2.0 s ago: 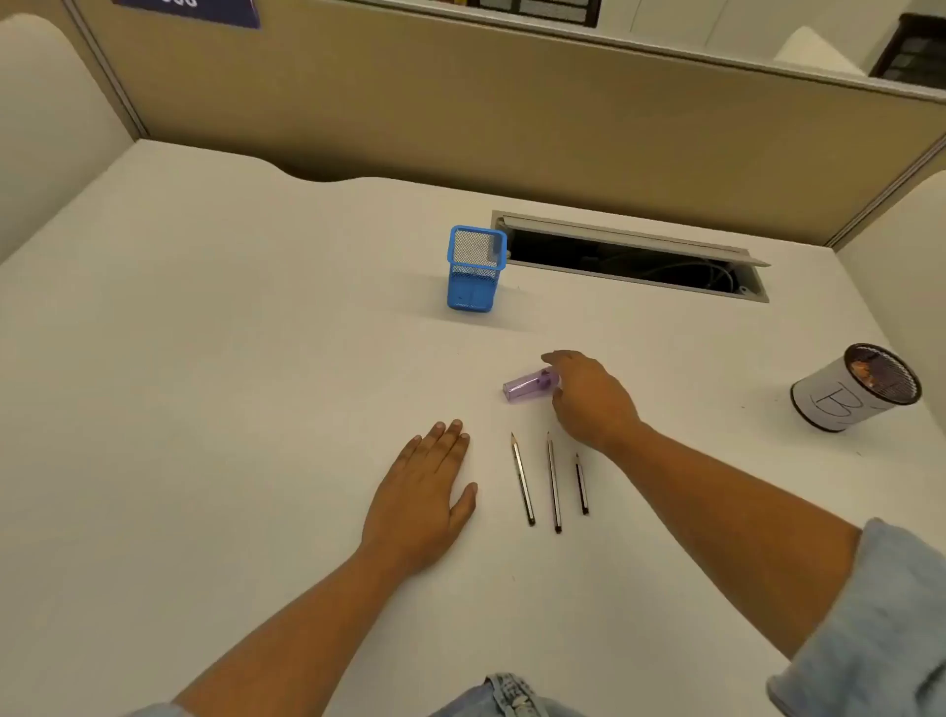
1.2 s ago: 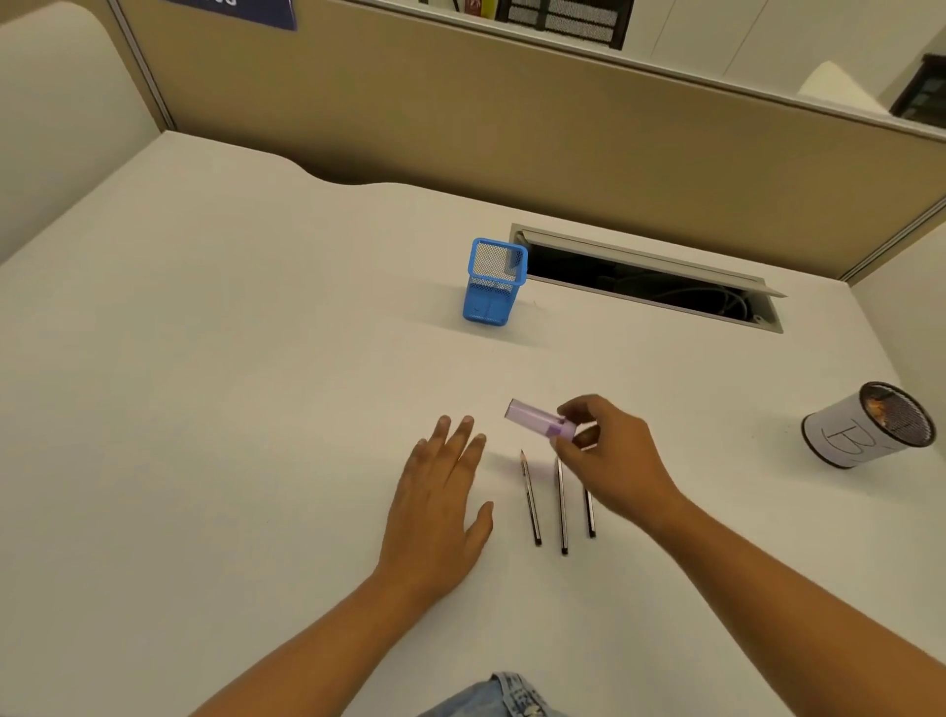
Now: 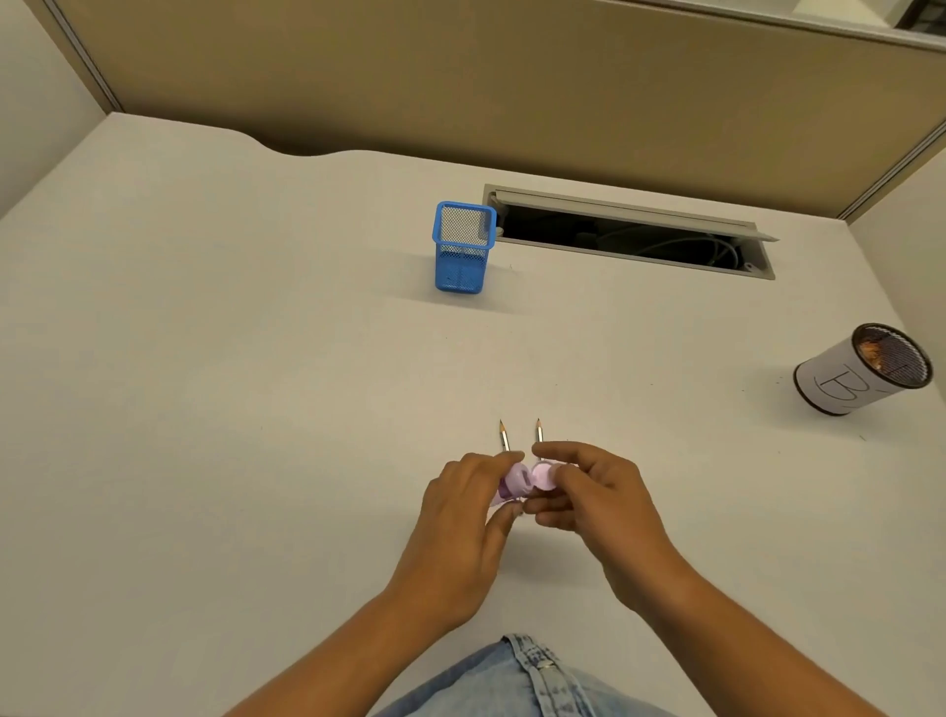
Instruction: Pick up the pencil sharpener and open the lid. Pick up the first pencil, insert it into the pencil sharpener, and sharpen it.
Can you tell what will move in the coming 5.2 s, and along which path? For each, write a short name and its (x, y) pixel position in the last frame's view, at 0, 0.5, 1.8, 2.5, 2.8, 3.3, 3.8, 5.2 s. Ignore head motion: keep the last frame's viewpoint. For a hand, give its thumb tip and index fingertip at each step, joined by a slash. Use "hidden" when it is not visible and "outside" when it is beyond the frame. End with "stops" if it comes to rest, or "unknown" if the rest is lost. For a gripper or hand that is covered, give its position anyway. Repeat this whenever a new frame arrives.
purple pencil sharpener: (516, 482) (493, 489) (480, 511) (509, 561) (520, 545) (557, 578) (539, 553) (554, 557)
short striped pencil: (566, 469) (566, 469) (551, 499) (557, 551) (577, 539) (582, 540) (587, 541) (607, 562)
left hand: (514, 501)/(528, 467) (511, 499)/(514, 465) (526, 517)/(523, 483) (548, 573)/(547, 536) (570, 559)/(570, 523) (584, 589)/(579, 549) (589, 563)/(587, 527) (570, 570)/(572, 521)
right hand: (546, 468)/(531, 453) (568, 478)/(587, 468) (567, 500)/(546, 488) (559, 527)/(564, 580) (579, 537)/(587, 565) (569, 537)/(620, 606) (581, 536)/(613, 586) (568, 538)/(626, 591)

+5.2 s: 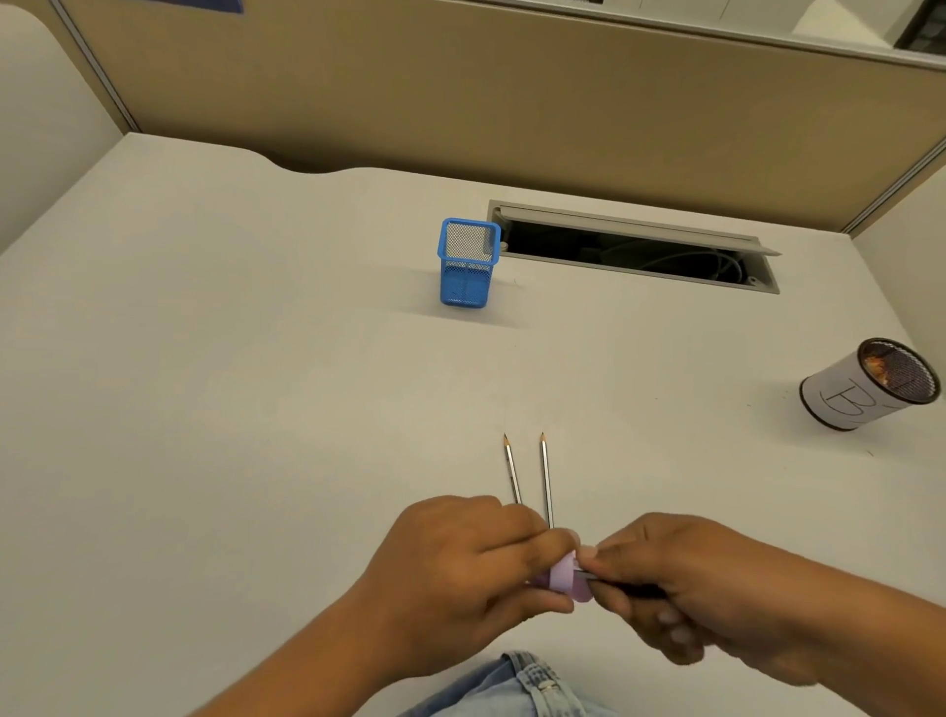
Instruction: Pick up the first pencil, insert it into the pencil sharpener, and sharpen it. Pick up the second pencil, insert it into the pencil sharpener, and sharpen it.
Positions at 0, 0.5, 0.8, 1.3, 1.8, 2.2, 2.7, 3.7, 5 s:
purple pencil sharpener: (557, 575) (494, 506) (492, 504) (503, 510) (496, 511) (493, 522) (484, 517) (500, 545) (527, 594)
short striped pencil: (609, 582) (598, 482) (585, 447) (593, 435) (585, 441) stops
long striped pencil: (545, 480) (545, 480) (545, 480) (545, 480) (545, 480) (545, 480) (609, 434) (589, 526) hidden
left hand: (574, 589)/(575, 539) (530, 518)/(530, 482) (532, 521)/(525, 482) (541, 524)/(533, 488) (539, 525)/(528, 489) (538, 536)/(526, 502) (530, 534)/(525, 495) (548, 596)/(538, 522) (571, 615)/(564, 573)
right hand: (572, 556)/(629, 611) (598, 482)/(582, 520) (585, 468)/(572, 470) (587, 437)/(591, 443) (576, 437)/(592, 444) (541, 493)/(560, 478) (623, 449)/(603, 447) (617, 529)/(601, 521) (570, 589)/(649, 602)

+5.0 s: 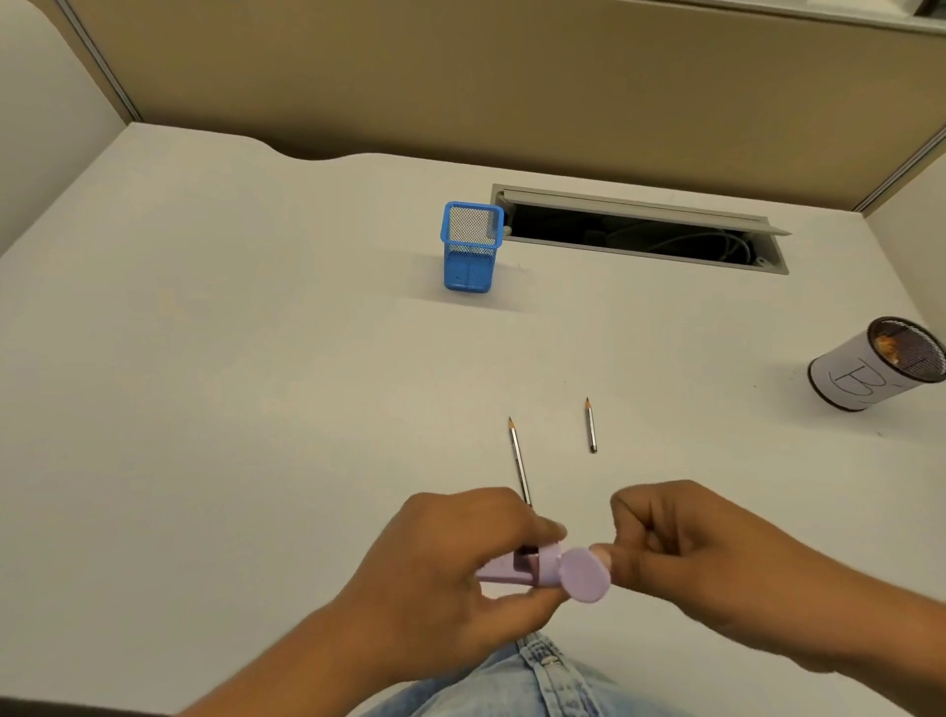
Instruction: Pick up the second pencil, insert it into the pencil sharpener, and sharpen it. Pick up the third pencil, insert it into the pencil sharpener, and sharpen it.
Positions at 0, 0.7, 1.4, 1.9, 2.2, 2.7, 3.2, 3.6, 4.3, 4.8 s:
purple pencil sharpener: (531, 566) (521, 535) (460, 495) (479, 509) (496, 519) (508, 536) (504, 544) (493, 547) (476, 524) (525, 559)
long striped pencil: hidden (607, 533) (586, 477) (565, 452) (556, 442) stops
long striped pencil: (519, 461) (519, 461) (519, 461) (519, 461) (519, 461) (519, 461) (519, 461) (508, 451) (491, 563) (619, 599)
left hand: (573, 586)/(567, 546) (577, 558)/(563, 536) (502, 506)/(489, 479) (529, 526)/(515, 495) (536, 536)/(527, 510) (554, 550)/(542, 521) (553, 559)/(537, 530) (546, 567)/(529, 536) (525, 552)/(517, 504) (571, 574)/(561, 543)
right hand: (573, 561)/(651, 574) (604, 540)/(612, 524) (588, 470)/(583, 515) (563, 443)/(556, 437) (552, 433)/(559, 424) (544, 433)/(558, 425) (530, 441)/(538, 434) (524, 461)/(525, 450) (601, 521)/(568, 513) (574, 568)/(611, 590)

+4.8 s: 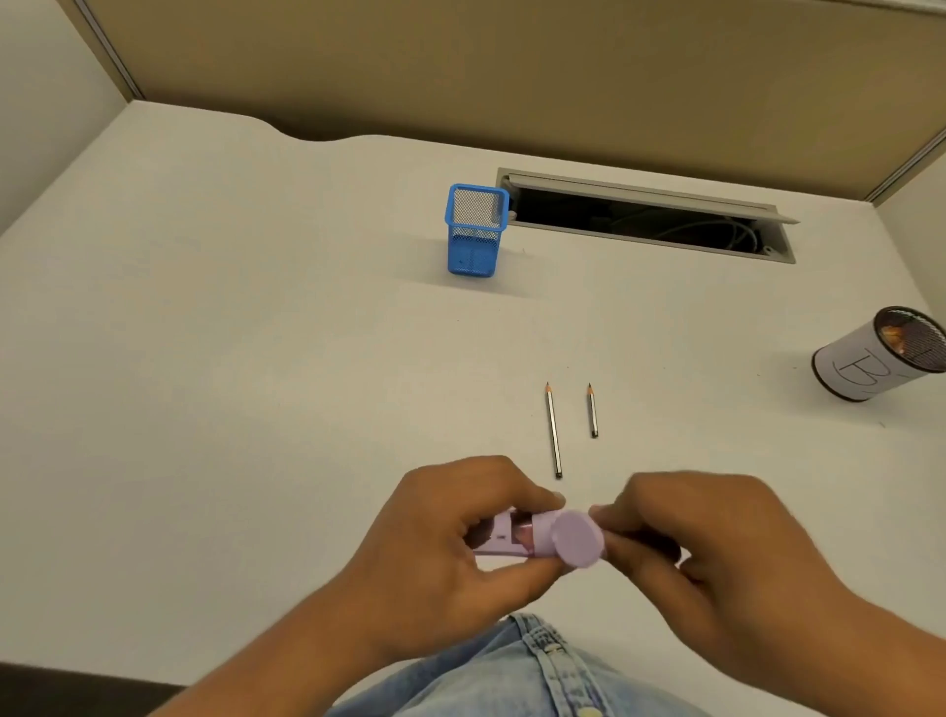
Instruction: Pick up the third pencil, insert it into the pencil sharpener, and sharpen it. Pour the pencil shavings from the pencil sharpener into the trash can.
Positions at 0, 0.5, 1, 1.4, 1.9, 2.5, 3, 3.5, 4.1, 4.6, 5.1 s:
purple pencil sharpener: (526, 534) (533, 545) (515, 535) (545, 532) (544, 550) (419, 476) (416, 495) (419, 502) (447, 498) (444, 481) (435, 444)
long striped pencil: (628, 534) (605, 527) (588, 522) (648, 519) (561, 453) (518, 421) (523, 429) (525, 433) (516, 414) stops
left hand: (572, 549)/(562, 518) (580, 554)/(580, 533) (582, 540)/(581, 528) (569, 539)/(574, 526) (544, 545)/(547, 510) (464, 469)/(464, 454) (459, 493)/(457, 468) (463, 500)/(461, 477) (497, 505)/(489, 474) (488, 486)/(489, 478) (460, 420)/(454, 476)
right hand: (575, 542)/(611, 565) (593, 545)/(608, 556) (604, 520)/(609, 517) (581, 522)/(587, 544) (561, 515)/(588, 591) (519, 433)/(514, 433) (512, 423)/(529, 405) (516, 428)/(535, 417) (488, 445)/(469, 434) (488, 481)/(483, 467) (456, 469)/(454, 451)

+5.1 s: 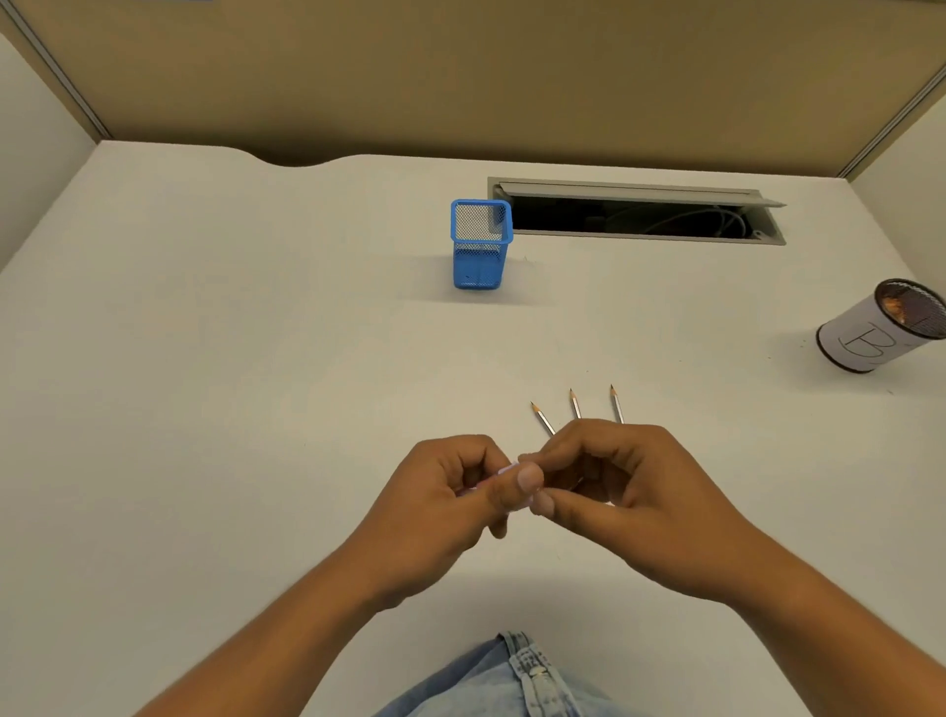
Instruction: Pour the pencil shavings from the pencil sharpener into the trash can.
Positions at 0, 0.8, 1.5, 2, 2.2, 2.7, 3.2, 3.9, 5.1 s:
purple pencil sharpener: (507, 476) outside outside outside outside outside outside outside outside
left hand: (536, 451)/(530, 506) (894, 370)/(928, 372) (944, 289)/(932, 286) (922, 302)/(936, 283) (923, 298)/(923, 281) (915, 290)/(917, 276) (910, 293)/(917, 277) (934, 289)/(941, 271) (835, 390)/(831, 353)
right hand: (529, 498)/(525, 481) (901, 298)/(913, 338) outside outside/(937, 287) outside/(933, 286) outside/(934, 281) outside/(940, 277) (944, 300)/(936, 283) (904, 383)/(906, 341)

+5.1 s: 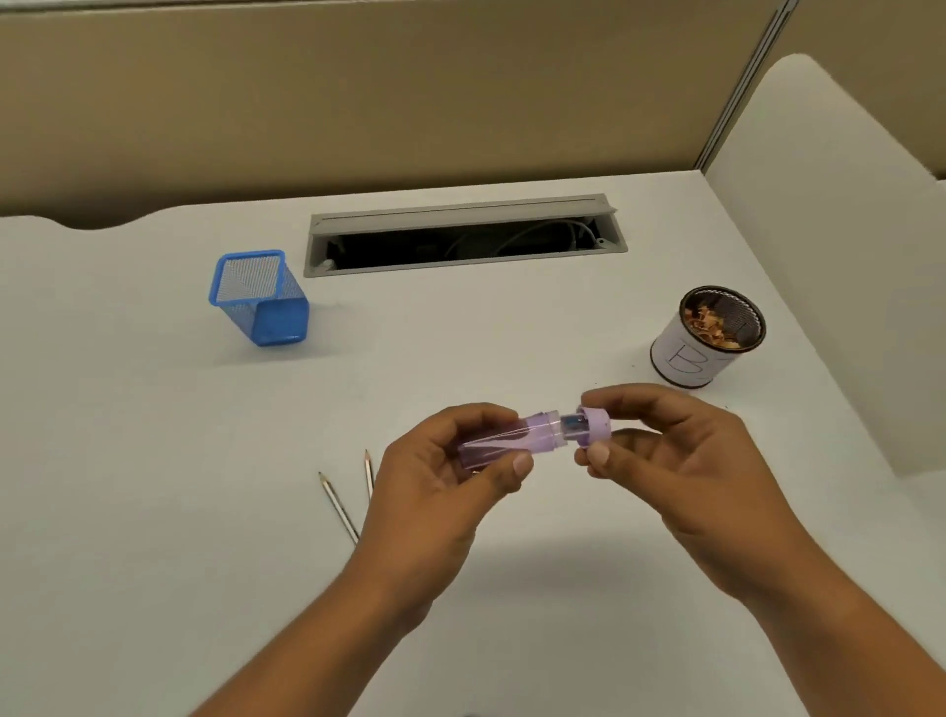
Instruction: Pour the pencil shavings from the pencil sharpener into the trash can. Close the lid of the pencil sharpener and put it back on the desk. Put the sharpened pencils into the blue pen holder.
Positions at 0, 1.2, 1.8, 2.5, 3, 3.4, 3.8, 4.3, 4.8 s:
purple pencil sharpener: (517, 439) outside (223, 546) (291, 430) stops
short striped pencil: (411, 477) (411, 477) (411, 477) (411, 477) (411, 477) (411, 477) (407, 464) (410, 462) (329, 369)
long striped pencil: (340, 509) (340, 509) (340, 509) (340, 509) (340, 509) (340, 509) (331, 521) (319, 518) (233, 383)
left hand: (525, 466)/(518, 422) (170, 618)/(190, 566) (277, 542)/(280, 511) (313, 442)/(316, 420) (308, 448)/(303, 411) (318, 487)/(299, 518) (346, 503)/(310, 541) (323, 516)/(304, 545) (240, 403)/(234, 403)
right hand: (585, 454)/(583, 404) (209, 610)/(222, 561) (323, 535)/(312, 504) (350, 428)/(348, 409) (369, 424)/(369, 398) (410, 448)/(415, 439) (405, 477)/(419, 461) (416, 476)/(416, 459) (339, 391)/(334, 379)

